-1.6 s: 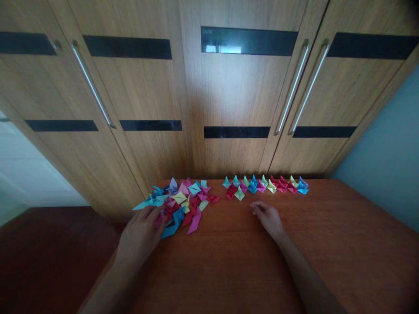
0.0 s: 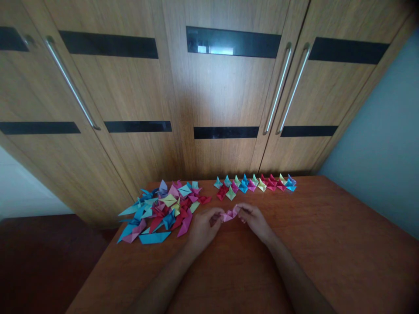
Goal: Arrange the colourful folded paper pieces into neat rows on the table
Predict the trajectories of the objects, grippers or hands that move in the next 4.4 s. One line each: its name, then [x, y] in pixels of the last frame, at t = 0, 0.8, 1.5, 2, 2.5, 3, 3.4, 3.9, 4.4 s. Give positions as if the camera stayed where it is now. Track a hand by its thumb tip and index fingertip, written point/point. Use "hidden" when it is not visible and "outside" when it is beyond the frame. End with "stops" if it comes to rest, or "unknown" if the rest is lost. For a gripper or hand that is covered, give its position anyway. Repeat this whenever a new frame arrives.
pink origami boat: [228, 215] [247, 197] [243, 195] stops
pink origami boat: [135, 231] [135, 231] [135, 231] [135, 231] [135, 231] [135, 231] [134, 232] [210, 221] [223, 215]
left hand: [221, 218]/[226, 216] [243, 199]/[244, 199] [242, 196]/[243, 197] [235, 203]/[237, 203] unknown
right hand: [237, 208]/[235, 215] [252, 203]/[248, 199] [252, 203]/[248, 198] [251, 204]/[248, 200] [245, 209]/[240, 209] [244, 210]/[240, 210] [237, 212]/[233, 212] [218, 222]/[218, 222] [231, 213]/[230, 215]

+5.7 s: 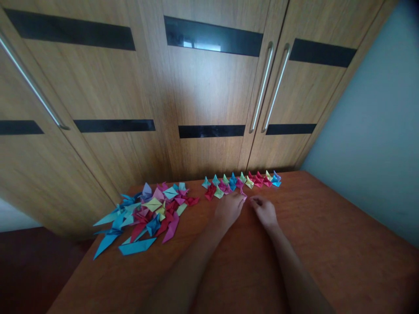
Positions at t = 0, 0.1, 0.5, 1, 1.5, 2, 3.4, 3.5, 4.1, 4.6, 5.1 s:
blue origami boat: [153, 226] [153, 226] [153, 226] [153, 226] [153, 226] [153, 226] [153, 226] [153, 225] [198, 238] [206, 235] [245, 218]
right hand: [253, 201]/[250, 200] [253, 201]/[249, 200] [253, 201]/[249, 200] [252, 201]/[249, 200] [251, 202]/[248, 201] [251, 202]/[248, 201] [239, 212]/[235, 212] [238, 212]/[235, 212] [203, 235]/[203, 236] [212, 224]/[210, 230] [258, 201]/[256, 202]

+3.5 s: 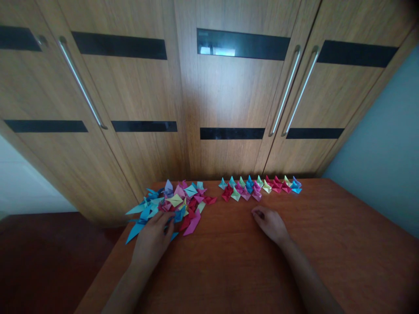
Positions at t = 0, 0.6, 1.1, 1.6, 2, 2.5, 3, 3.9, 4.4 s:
blue origami boat: [175, 218] [217, 235] [225, 233] [264, 220] [264, 211] [265, 202] [266, 194] stops
left hand: [173, 221]/[177, 215] [210, 237]/[216, 236] [217, 239]/[219, 236] [259, 227]/[264, 228] [272, 203]/[274, 205] [273, 198]/[275, 198] [243, 231]/[246, 232] [188, 228]/[193, 225] [192, 219]/[194, 213]
right hand: [256, 214]/[252, 214] [223, 232]/[223, 233] [232, 222]/[230, 229] [277, 205]/[274, 206] [282, 205]/[279, 207] [280, 206]/[277, 207] [273, 203]/[275, 203] [268, 201]/[270, 204] [267, 206]/[268, 209]

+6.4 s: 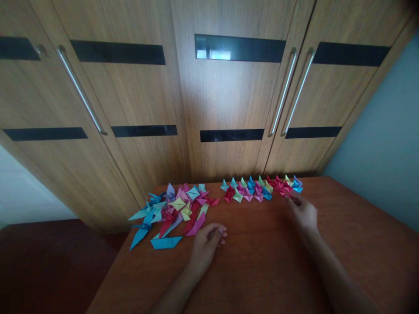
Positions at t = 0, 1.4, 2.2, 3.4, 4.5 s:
yellow origami boat: [186, 212] [186, 212] [186, 210] [241, 216] [289, 195]
left hand: [223, 227]/[226, 231] [223, 233]/[227, 233] [186, 222]/[191, 218] [234, 215]/[237, 211] [235, 220]/[242, 219]
right hand: [286, 196]/[286, 198] [276, 206]/[280, 212] [266, 210]/[270, 216] [246, 216]/[247, 218] [292, 199]/[296, 200]

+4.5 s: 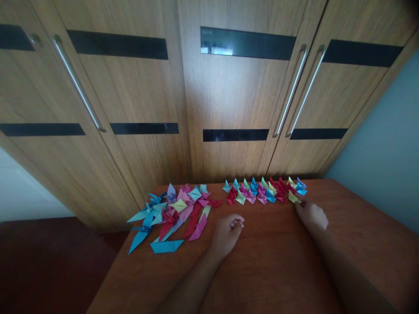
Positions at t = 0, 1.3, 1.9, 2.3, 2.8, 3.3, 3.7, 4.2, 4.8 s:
red origami boat: [216, 203] [216, 203] [217, 206] [217, 208] [218, 211] [234, 229] [233, 230] [252, 208] [302, 198]
left hand: [239, 224]/[246, 223] [238, 223]/[244, 222] [224, 205]/[222, 201] [219, 205]/[218, 205] [210, 219]/[215, 214] [222, 232]/[231, 231] [227, 230]/[227, 228] [226, 227]/[227, 225] [228, 230]/[231, 232]
right hand: [296, 203]/[300, 203] [275, 203]/[274, 202] [255, 213]/[253, 213] [255, 215]/[253, 215] [250, 217]/[248, 218] [239, 228]/[236, 227] [239, 229]/[238, 233] [261, 212]/[259, 214] [305, 202]/[309, 204]

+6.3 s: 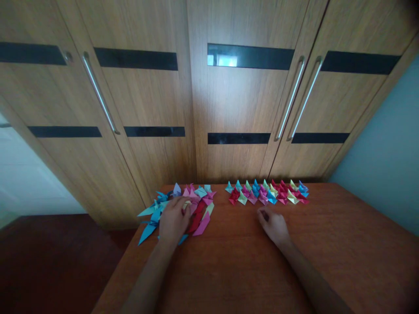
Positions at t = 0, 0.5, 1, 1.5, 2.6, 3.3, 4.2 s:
yellow origami boat: [186, 205] hidden hidden hidden [230, 234] [238, 231] [316, 200]
left hand: [190, 206]/[194, 200] [186, 210]/[186, 202] [187, 211]/[188, 206] [195, 213]/[194, 217] [222, 234]/[227, 235] [232, 229]/[234, 230] [231, 226]/[235, 236]
right hand: [260, 212]/[258, 214] [260, 215]/[258, 217] [260, 214]/[259, 217] [260, 215]/[258, 217] [245, 235]/[241, 230] [244, 231]/[243, 235] [319, 203]/[324, 206]

